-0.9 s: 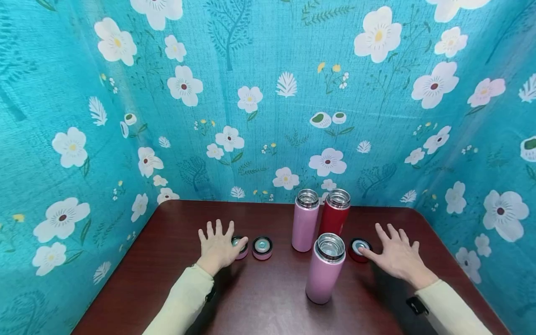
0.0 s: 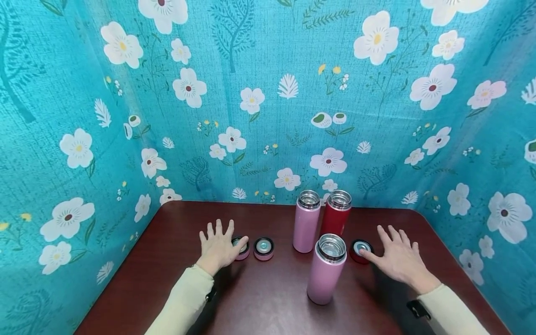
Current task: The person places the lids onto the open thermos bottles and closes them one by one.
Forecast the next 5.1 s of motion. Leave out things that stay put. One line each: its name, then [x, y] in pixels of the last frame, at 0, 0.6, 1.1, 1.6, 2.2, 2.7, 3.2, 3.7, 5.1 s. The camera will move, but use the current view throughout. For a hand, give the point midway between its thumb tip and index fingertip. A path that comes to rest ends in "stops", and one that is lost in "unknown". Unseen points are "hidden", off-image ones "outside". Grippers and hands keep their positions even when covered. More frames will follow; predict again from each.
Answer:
pink thermos bottle: [325, 274] [325, 274] [325, 274] [325, 274] [326, 271] [320, 272] [313, 272] stops
pink thermos lid with steel top: [240, 248] [240, 248] [240, 248] [240, 247] [239, 246] [244, 239] [253, 231] [263, 224] [279, 220]
left hand: [244, 229] [242, 236] [245, 245] [245, 248] [246, 246] [249, 238] [258, 231] [265, 223] [286, 216]
right hand: [375, 239] [360, 239] [344, 250] [335, 251] [331, 251] [324, 255] [316, 254] stops

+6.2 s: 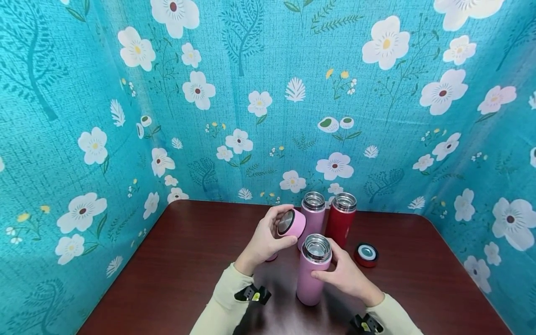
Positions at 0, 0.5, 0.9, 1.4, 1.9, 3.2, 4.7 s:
pink thermos lid with steel top: [291, 224] [297, 227] [305, 233] [315, 240] [315, 241] [318, 245] [318, 246]
left hand: [300, 222] [306, 225] [314, 230] [324, 238] [325, 240] [325, 245] [323, 243]

